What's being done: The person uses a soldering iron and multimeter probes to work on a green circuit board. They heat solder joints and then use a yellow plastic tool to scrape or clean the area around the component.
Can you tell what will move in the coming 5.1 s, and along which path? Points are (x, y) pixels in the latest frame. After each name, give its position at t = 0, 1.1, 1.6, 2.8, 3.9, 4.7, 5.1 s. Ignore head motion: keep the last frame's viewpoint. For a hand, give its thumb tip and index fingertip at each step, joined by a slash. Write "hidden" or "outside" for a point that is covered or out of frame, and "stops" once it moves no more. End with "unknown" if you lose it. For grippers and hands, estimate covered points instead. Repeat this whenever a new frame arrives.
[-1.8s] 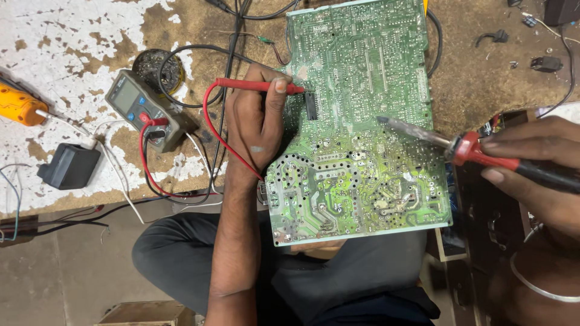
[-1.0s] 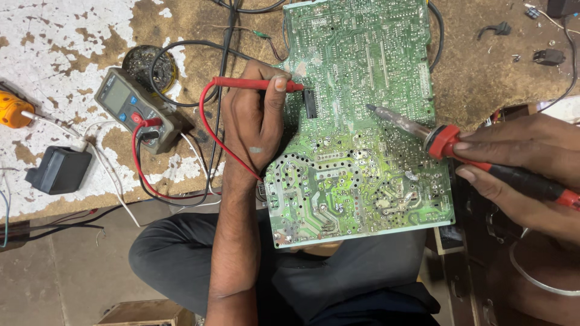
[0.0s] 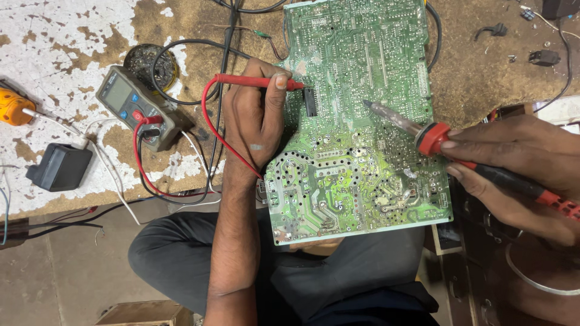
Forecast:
red and black soldering iron: (434, 139) (438, 136) (447, 135) (457, 136) (439, 138) stops
right hand: (451, 170)/(451, 151) (465, 168)/(456, 147) (465, 184)/(466, 175) (477, 156)/(486, 139) (471, 167)/(459, 149) (466, 172)/(454, 148) (466, 171)/(455, 154)

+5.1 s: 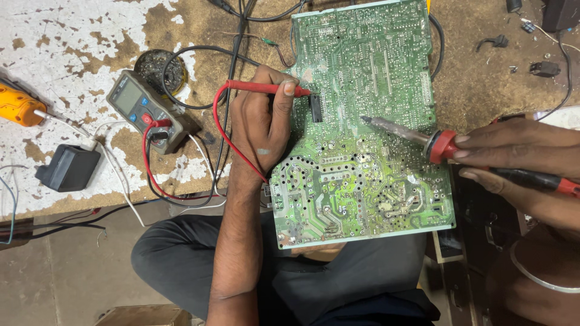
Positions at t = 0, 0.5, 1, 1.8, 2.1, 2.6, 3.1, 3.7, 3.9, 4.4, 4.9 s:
red and black soldering iron: (443, 147) (443, 141) (448, 140) (443, 141) (445, 139) (446, 140) (486, 138) outside outside (511, 150) (460, 153)
red multimeter probe: (267, 88) (267, 87) (266, 87) (267, 88) (267, 88) (266, 88) (266, 92) (256, 90) (256, 86) (267, 94) (271, 94)
right hand: (467, 176)/(457, 159) (477, 169)/(469, 149) (487, 174)/(476, 153) (472, 175)/(459, 152) (471, 167)/(463, 147) (472, 168)/(465, 148) (510, 163)/(511, 145) outside outside (526, 172)/(529, 155) (483, 179)/(485, 160)

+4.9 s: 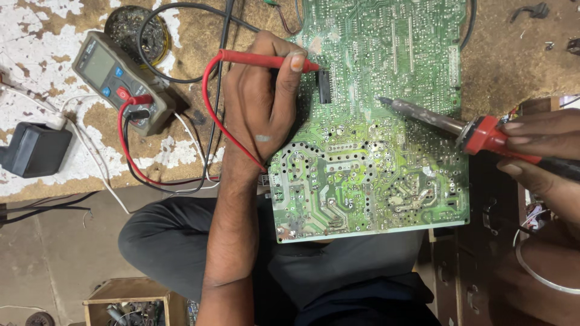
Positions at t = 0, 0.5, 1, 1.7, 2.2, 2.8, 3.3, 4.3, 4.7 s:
red and black soldering iron: (482, 136) (470, 140) (473, 137) (487, 138) (493, 137) (482, 139) (467, 146) (478, 129) (505, 119)
right hand: (506, 167)/(511, 146) (495, 176)/(494, 151) (503, 179)/(505, 160) (527, 173)/(527, 150) (518, 174)/(516, 150) (505, 172)/(513, 149) (484, 181)/(487, 153) (504, 160)/(511, 143) (535, 150)/(545, 130)

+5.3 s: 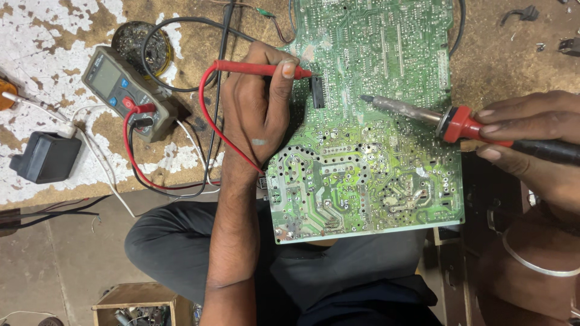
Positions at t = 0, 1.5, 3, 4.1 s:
red and black soldering iron: (457, 124) (476, 115) (450, 124) (459, 136)
right hand: (485, 144)/(490, 130) (490, 148)/(498, 128) (469, 155)/(479, 144) (483, 159)/(494, 144)

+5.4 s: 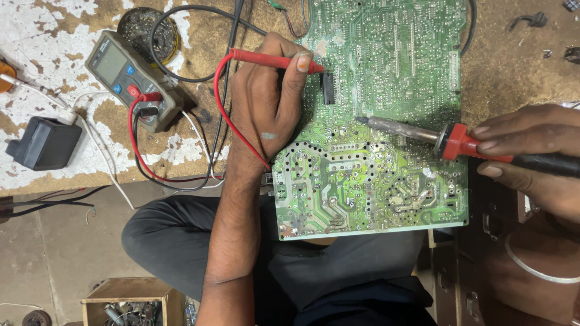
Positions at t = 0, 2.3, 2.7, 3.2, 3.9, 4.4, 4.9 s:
red and black soldering iron: (455, 142) (575, 118) (458, 105) (435, 123) (430, 131) (427, 134) (412, 145)
left hand: (305, 53)/(304, 64) (296, 44)/(297, 56) (301, 44)/(301, 58) (302, 47)/(303, 59) (301, 48)/(304, 60) (301, 45)/(304, 60) (301, 43)/(301, 55)
right hand: (487, 170)/(489, 149) (572, 134)/(574, 116) (491, 127)/(496, 111) (457, 174)/(457, 166) (450, 173)/(451, 152) (445, 174)/(443, 148) (429, 180)/(425, 159)

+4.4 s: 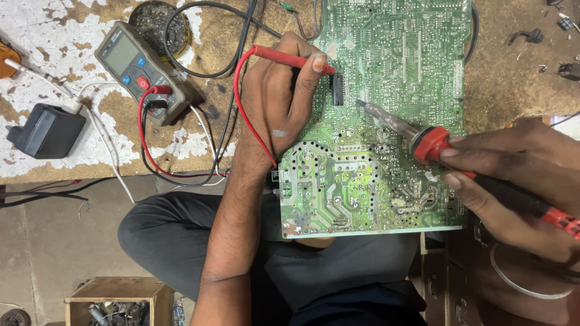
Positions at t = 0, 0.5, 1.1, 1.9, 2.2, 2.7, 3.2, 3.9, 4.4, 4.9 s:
red and black soldering iron: (432, 146) (420, 155) (426, 152) (444, 134) (439, 133) (435, 138) (433, 140) (439, 141) (437, 145) (446, 147)
right hand: (448, 185)/(447, 159) (436, 189)/(433, 168) (451, 192)/(445, 169) (468, 171)/(463, 156) (467, 171)/(460, 157) (471, 177)/(460, 158) (465, 181)/(454, 162) (470, 185)/(459, 166) (464, 182)/(457, 162) (467, 201)/(470, 192)

